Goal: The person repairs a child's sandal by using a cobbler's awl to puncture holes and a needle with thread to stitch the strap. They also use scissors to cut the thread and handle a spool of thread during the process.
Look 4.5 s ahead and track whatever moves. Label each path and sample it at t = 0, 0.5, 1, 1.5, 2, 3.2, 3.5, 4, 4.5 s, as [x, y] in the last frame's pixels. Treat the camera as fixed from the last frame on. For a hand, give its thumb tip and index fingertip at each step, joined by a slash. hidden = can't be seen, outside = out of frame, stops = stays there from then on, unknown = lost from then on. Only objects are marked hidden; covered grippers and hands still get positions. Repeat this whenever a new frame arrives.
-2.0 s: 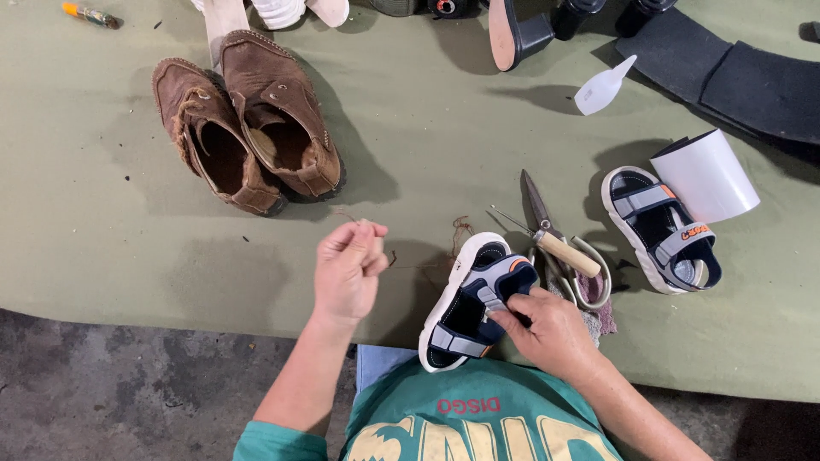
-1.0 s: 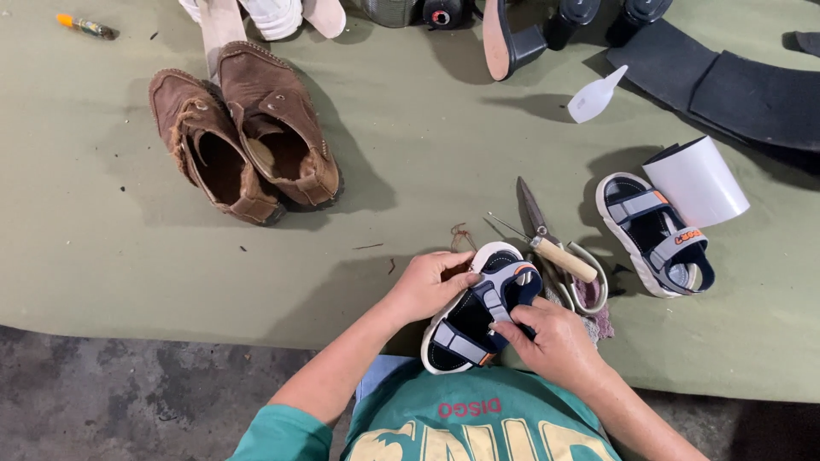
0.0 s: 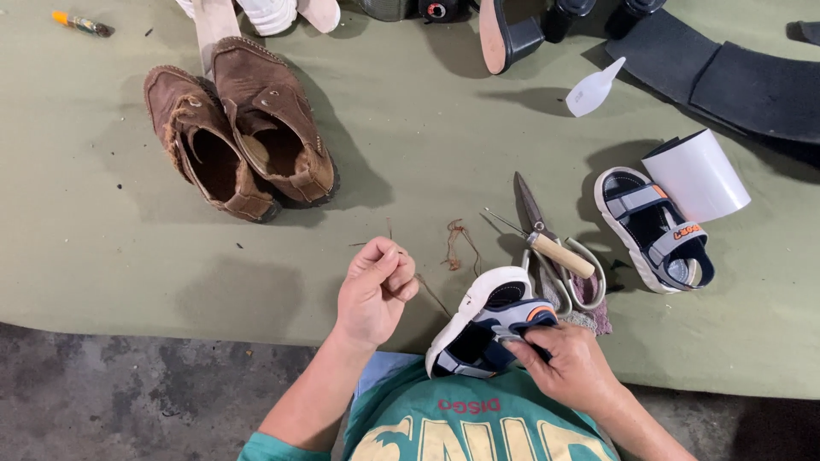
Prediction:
navy and grey child's sandal: [487, 327] [520, 315] [626, 300] [611, 284] [598, 266] [586, 263] [609, 280] [601, 271] [585, 277]
tangle of brown thread scraps: [457, 245] [457, 245] [472, 257] [462, 261] [462, 261] [462, 261] [445, 272] [418, 288] [429, 290]
left hand: [391, 252]/[379, 265] [341, 226]/[339, 222] [441, 253]/[456, 252] [217, 233]/[222, 236] [67, 318]/[77, 325] [373, 313]/[347, 278] [476, 286]/[471, 252] [367, 251]/[372, 249] [401, 264]/[388, 243]
right hand: [512, 342]/[544, 358] [543, 335]/[573, 355] [653, 336]/[666, 372] [636, 318]/[647, 342] [615, 299]/[632, 314] [637, 296]/[644, 323] [658, 311]/[670, 345] [644, 299]/[662, 333] [621, 307]/[631, 335]

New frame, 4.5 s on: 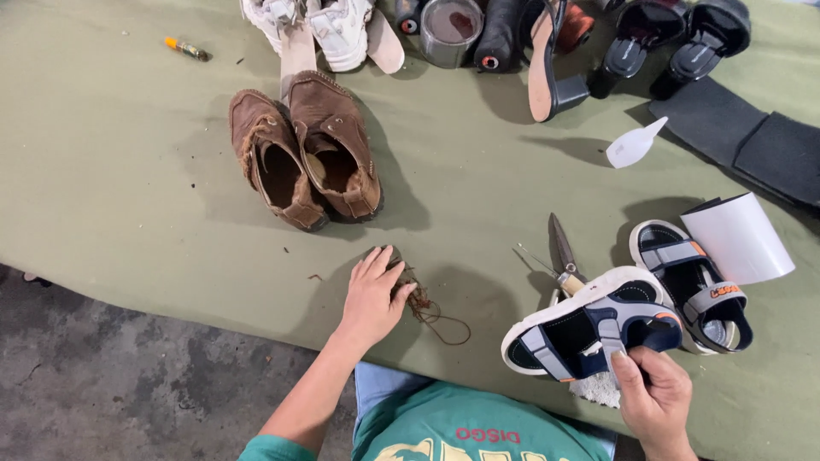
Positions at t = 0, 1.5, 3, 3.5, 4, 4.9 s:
navy and grey child's sandal: [589, 327] [621, 351] [484, 278] stops
copper-brown thread spool: [574, 26] [574, 26] [574, 26] [574, 26] [574, 26] [539, 18]
tangle of brown thread scraps: [425, 307] [335, 324] hidden hidden hidden hidden
left hand: [409, 287]/[400, 267] [331, 318]/[339, 319] unknown
right hand: [618, 357]/[626, 388] [652, 379]/[653, 396] [522, 357]/[542, 322] [539, 358]/[569, 326] [531, 191]/[547, 148] [551, 53]/[556, 34]

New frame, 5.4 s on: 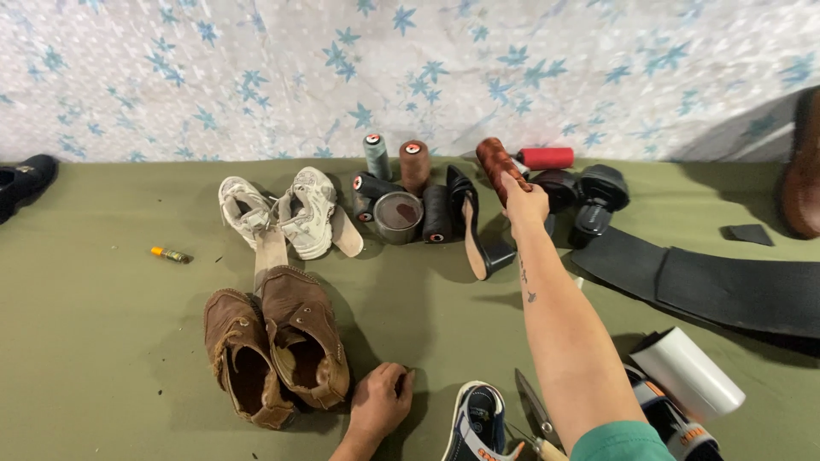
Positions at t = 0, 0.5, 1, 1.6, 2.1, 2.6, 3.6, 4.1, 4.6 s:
copper-brown thread spool: [501, 168] [488, 214] [442, 298] [427, 319] [417, 408] [417, 408] [407, 356] [405, 314] [414, 306]
long strand of brown thread: hidden hidden [427, 315] [423, 304] [419, 294] [402, 297] hidden hidden hidden
left hand: [411, 374]/[401, 383] [421, 358]/[412, 366] [428, 328]/[441, 334] [394, 319]/[410, 324] [391, 307]/[405, 314] [351, 286]/[375, 294] unknown
right hand: [506, 175]/[514, 187] [511, 226]/[489, 222] [453, 310]/[464, 274] [440, 308]/[444, 272] [461, 264]/[458, 285] [425, 326]/[432, 336] [427, 293]/[420, 278] [420, 314]/[406, 291] [428, 323]/[448, 289]

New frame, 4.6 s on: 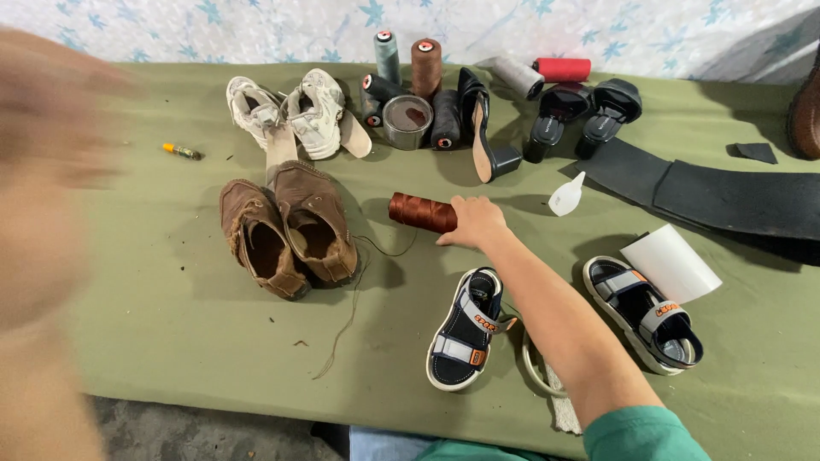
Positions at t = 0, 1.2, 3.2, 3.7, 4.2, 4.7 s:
copper-brown thread spool: [429, 214] [451, 212] [434, 246] stops
large metal scissors: [536, 362] [536, 362] [536, 362] [536, 362] [536, 362] [561, 332]
long strand of brown thread: hidden hidden hidden [316, 333] [365, 310] [318, 339]
right hand: [438, 245]/[459, 215] [456, 245]/[471, 218] [479, 287]/[482, 263] [544, 319]/[554, 296] [567, 334]/[573, 312] [556, 369]/[568, 323]

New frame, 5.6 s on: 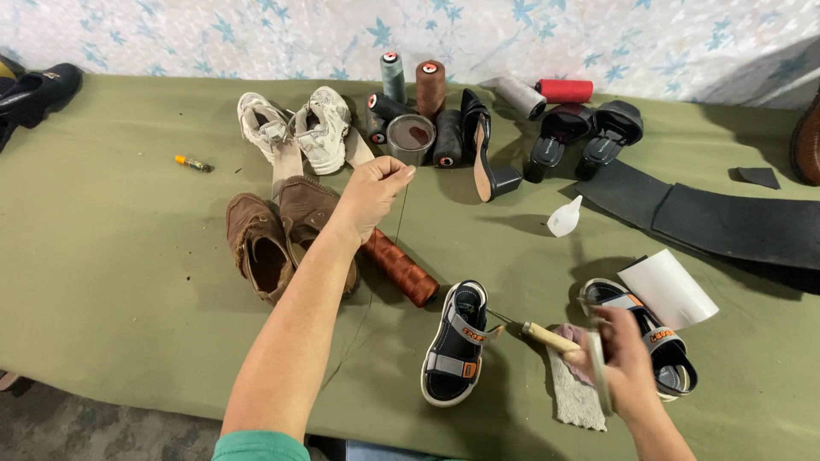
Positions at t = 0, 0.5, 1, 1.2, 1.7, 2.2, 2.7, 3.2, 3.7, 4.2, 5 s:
copper-brown thread spool: [401, 268] [401, 268] [401, 268] [401, 268] [401, 268] [401, 268] [401, 268] [401, 268] [401, 268] [401, 268] [479, 85]
large metal scissors: [593, 339] [465, 317] [421, 314] [419, 291] [429, 263] [432, 266] [434, 265] [476, 287] [582, 375] stops
long strand of brown thread: [372, 301] [371, 314] [365, 316] [365, 313] [371, 316] [375, 314] [373, 316] [379, 314] [414, 285] [429, 284] hidden
left hand: [412, 169]/[404, 184] [404, 185]/[406, 194] [384, 191]/[385, 204] [376, 192]/[379, 205] [381, 197]/[383, 213] [385, 208]/[384, 221] [387, 211]/[386, 224] [379, 222]/[376, 237] [414, 255]/[415, 270] [423, 260]/[428, 267] [436, 278]/[438, 289]
right hand: [563, 354]/[582, 311] [498, 320]/[443, 306] [465, 292]/[399, 309] [460, 270]/[396, 291] [470, 242]/[403, 262] [472, 246]/[407, 268] [476, 248]/[409, 262] [518, 289]/[453, 279] [580, 408]/[588, 362] [514, 312]/[516, 284] [491, 145]/[496, 107]

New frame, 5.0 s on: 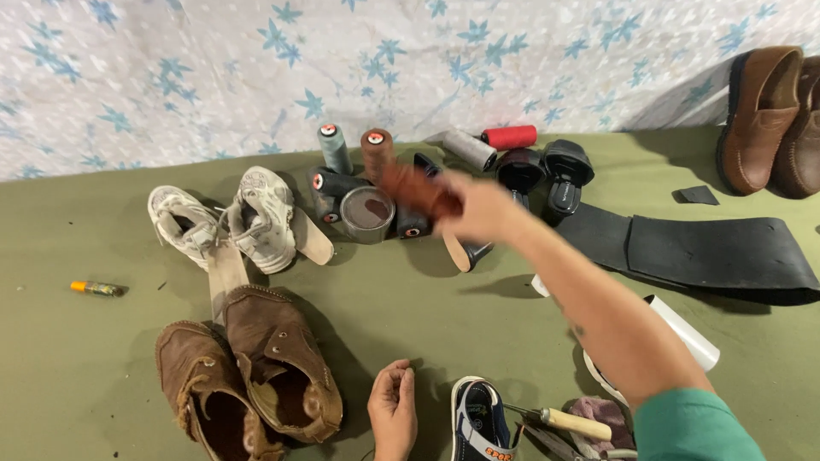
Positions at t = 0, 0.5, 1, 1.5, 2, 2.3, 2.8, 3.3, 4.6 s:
navy and grey child's sandal: [480, 423] [480, 423] [480, 423] [480, 423] [485, 405] [513, 411] [507, 419] [505, 415] outside
copper-brown thread spool: [420, 191] [448, 155] [472, 172] stops
long strand of brown thread: hidden hidden [361, 448] [360, 458] outside outside outside outside outside
left hand: [406, 371]/[411, 382] [407, 363]/[412, 373] [422, 358]/[424, 367] [419, 359]/[422, 364] [425, 395]/[426, 397] [432, 405]/[430, 403] [474, 395]/[470, 386] [471, 390]/[471, 381] outside/[453, 457]
right hand: [440, 230]/[435, 184] [454, 174]/[468, 144] [497, 196]/[503, 169] [587, 431]/[585, 416] [499, 396]/[496, 357] [530, 360]/[516, 362] [526, 371]/[513, 373] [525, 373]/[513, 376] outside

